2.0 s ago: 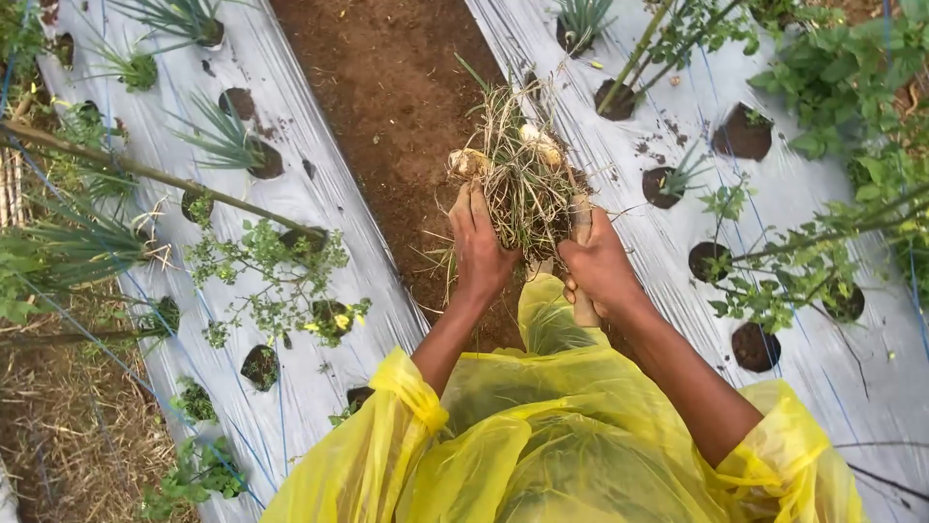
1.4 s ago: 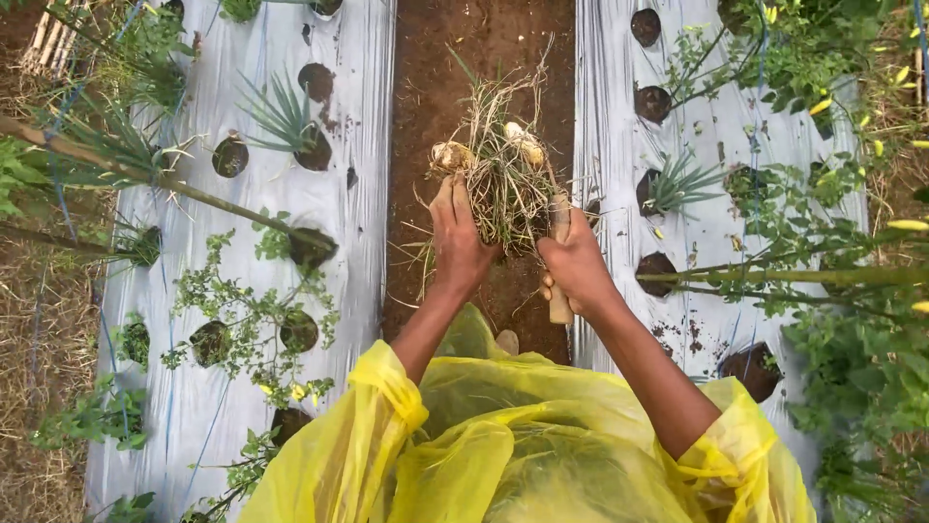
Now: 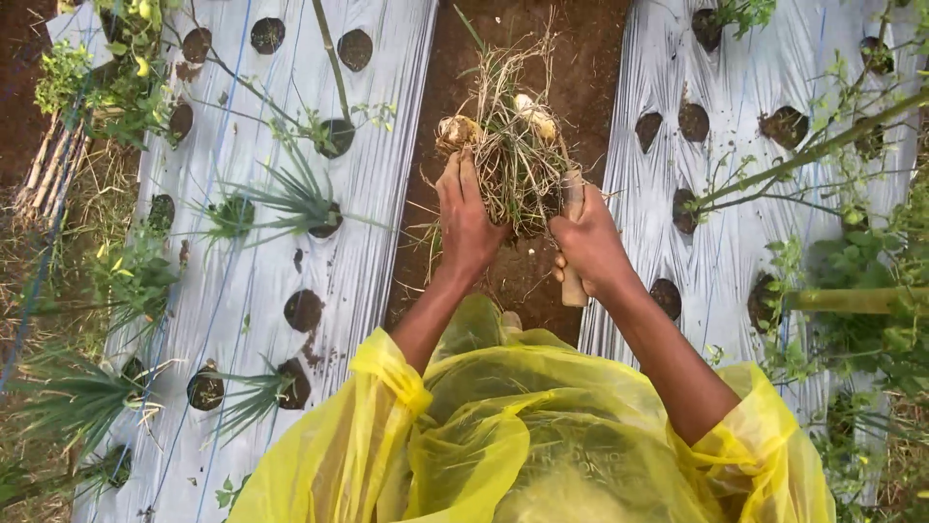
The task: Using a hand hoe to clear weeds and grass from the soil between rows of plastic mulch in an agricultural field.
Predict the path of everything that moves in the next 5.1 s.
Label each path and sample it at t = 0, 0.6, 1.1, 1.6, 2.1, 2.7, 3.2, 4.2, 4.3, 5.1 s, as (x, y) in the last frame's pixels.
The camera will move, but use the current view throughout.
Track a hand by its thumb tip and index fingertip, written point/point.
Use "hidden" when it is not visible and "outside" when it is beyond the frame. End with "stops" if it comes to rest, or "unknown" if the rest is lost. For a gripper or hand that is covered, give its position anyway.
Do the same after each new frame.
hand hoe with wooden handle: (573, 189) outside outside outside outside outside outside outside outside outside
bundle of dry weeds with yellowish scraps: (511, 154) (538, 11) outside outside outside outside stops
left hand: (504, 224)/(470, 157) outside outside outside outside outside outside outside outside outside
right hand: (556, 226)/(557, 201) outside outside outside outside outside outside outside outside outside

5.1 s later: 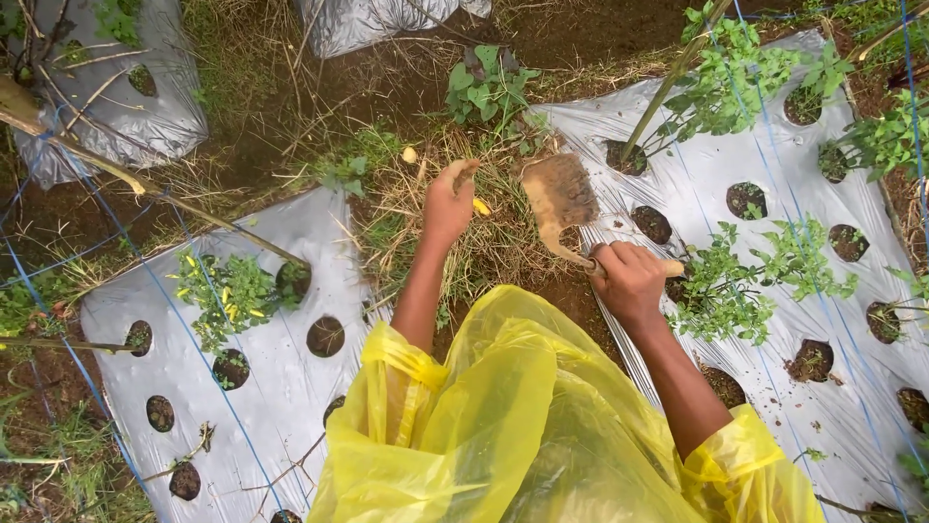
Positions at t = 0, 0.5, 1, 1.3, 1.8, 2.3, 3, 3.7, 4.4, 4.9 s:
hand hoe with wooden handle: (575, 240) (564, 254) (629, 357) outside outside outside outside outside outside outside
left hand: (472, 185)/(479, 164) (501, 190)/(508, 184) (459, 252)/(460, 215) (448, 301)/(459, 288) (583, 429)/(570, 400) outside outside outside outside outside
right hand: (595, 250)/(599, 262) (601, 265)/(603, 270) (621, 372)/(626, 370) outside outside outside unknown

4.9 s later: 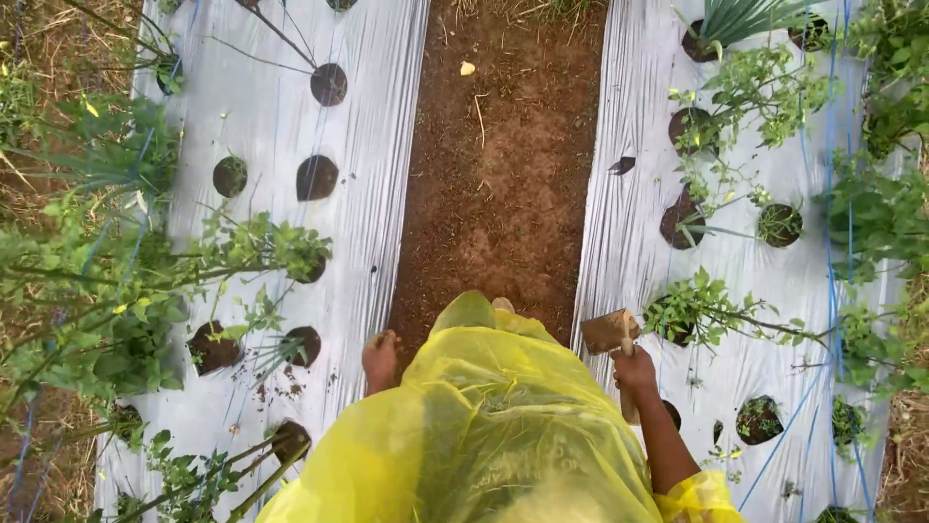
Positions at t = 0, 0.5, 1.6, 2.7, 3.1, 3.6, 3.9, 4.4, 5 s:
hand hoe with wooden handle: (621, 346) (626, 254) outside outside outside outside outside outside outside
left hand: (392, 333)/(392, 331) (394, 196)/(394, 201) outside outside outside outside outside/(454, 5) stops
right hand: (615, 355)/(620, 353) (633, 278)/(629, 267) outside outside outside outside outside outside outside

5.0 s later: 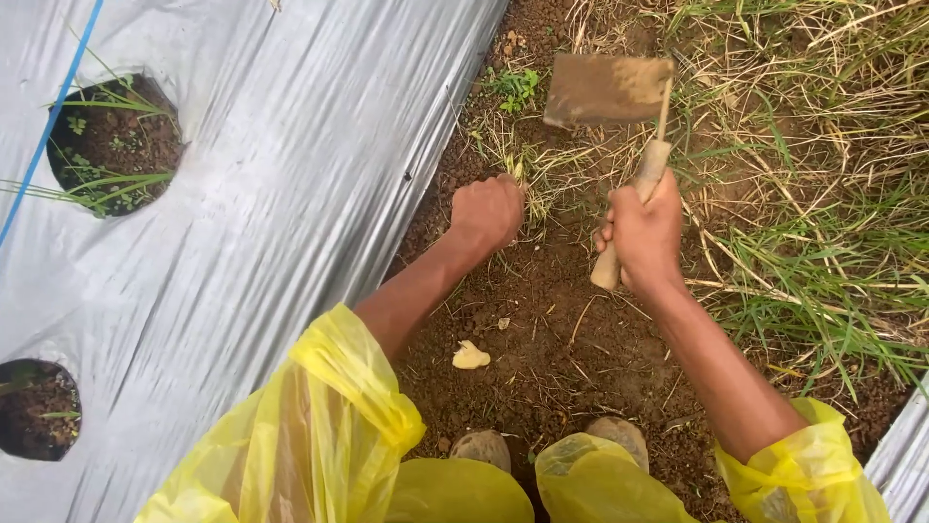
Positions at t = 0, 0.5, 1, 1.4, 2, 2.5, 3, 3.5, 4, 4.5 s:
hand hoe with wooden handle: (643, 131) (595, 144) (592, 166) (670, 108) (578, 164) (591, 168) (590, 178) (582, 181) (631, 151) (598, 179)
tuft of long green grass: (520, 174) (519, 177) (515, 175) (512, 175) (521, 191) stops
left hand: (513, 201)/(501, 214) (510, 205)/(500, 215) (506, 211)/(499, 217) (506, 214)/(499, 217) (505, 214)/(499, 211) (506, 211)/(498, 219) (507, 216)/(498, 229) (507, 221)/(498, 231) (508, 227)/(497, 235) (505, 232)/(494, 237)
right hand: (615, 194)/(631, 165) (582, 203)/(595, 174) (575, 224)/(587, 200) (606, 184)/(639, 139) (582, 232)/(592, 196) (586, 229)/(589, 207) (582, 237)/(584, 221) (569, 249)/(581, 212) (599, 223)/(629, 184) (589, 237)/(605, 200)

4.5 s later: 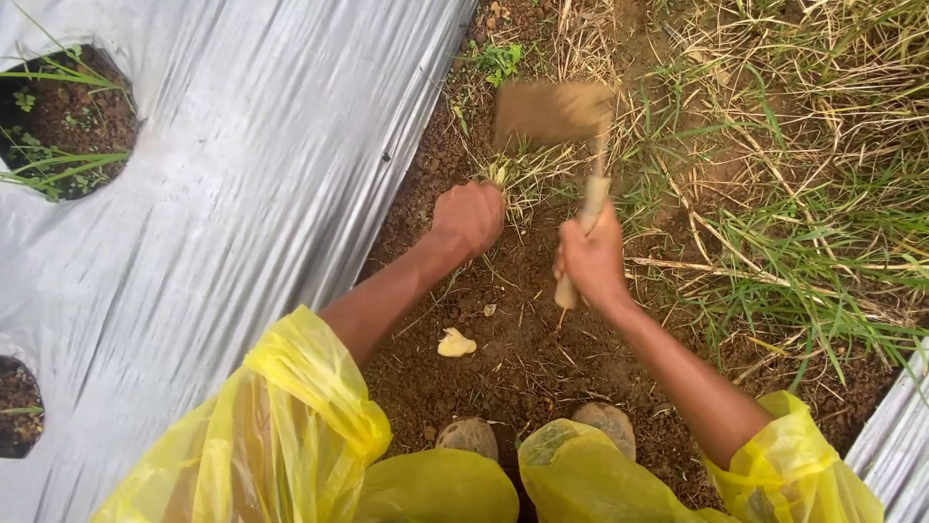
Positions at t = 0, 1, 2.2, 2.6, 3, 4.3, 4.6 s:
hand hoe with wooden handle: (586, 160) (642, 131) (554, 199) (640, 140) (600, 233) (662, 189) (660, 133)
tuft of long green grass: (504, 176) (504, 183) (505, 210) (509, 253) (507, 274) stops
left hand: (492, 217)/(481, 223) (492, 222)/(483, 227) (498, 241)/(487, 250) (492, 282)/(481, 282) (495, 296)/(478, 291) (514, 149)/(501, 98) (522, 85)/(482, 39)
right hand: (578, 220)/(594, 182) (589, 211)/(616, 172) (561, 265)/(562, 237) (636, 219)/(638, 185) (605, 302)/(607, 272) (663, 233)/(665, 222) (657, 181)/(665, 175)

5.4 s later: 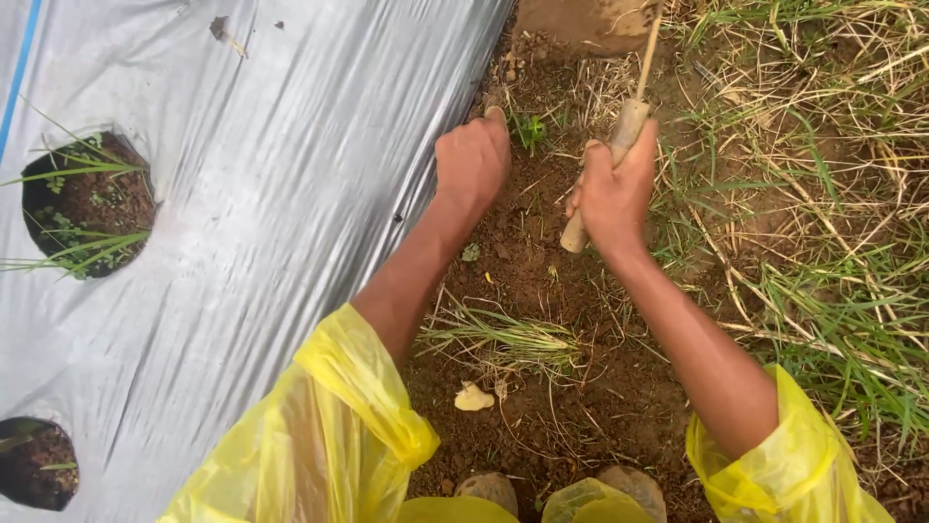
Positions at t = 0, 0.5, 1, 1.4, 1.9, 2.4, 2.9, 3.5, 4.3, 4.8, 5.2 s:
hand hoe with wooden handle: (627, 80) (591, 189) (635, 188) (575, 290) (688, 291) (818, 296) (799, 308) (773, 328) (716, 322) (785, 256) (822, 244)
tuft of long green grass: (508, 340) (508, 340) (508, 340) (508, 340) (548, 372) (554, 367) stops
small leafy green weed: (527, 131) (530, 191) (517, 273) hidden hidden hidden hidden hidden hidden hidden hidden
thin sprig of grass: hidden hidden (654, 276) (654, 276) (654, 276) (654, 276) (672, 238) (652, 254) (625, 260) (605, 271) (601, 251)
left hand: (490, 142)/(492, 143) (508, 201)/(499, 198) (509, 282)/(495, 278) (522, 309)/(512, 259) (546, 393)/(535, 341) (665, 288)/(694, 252) (651, 272)/(638, 272) (635, 289)/(626, 288) (616, 288)/(603, 294) (602, 279)/(584, 253) (580, 259)/(576, 243)
right hand: (594, 155)/(609, 122) (575, 256)/(587, 224) (618, 254)/(628, 220) (582, 344)/(578, 322) (678, 363)/(685, 340) (779, 342)/(796, 322) (771, 357)/(791, 337) (750, 376)/(765, 351) (701, 383)/(704, 360) (739, 320)/(752, 302) (745, 285)/(766, 281)

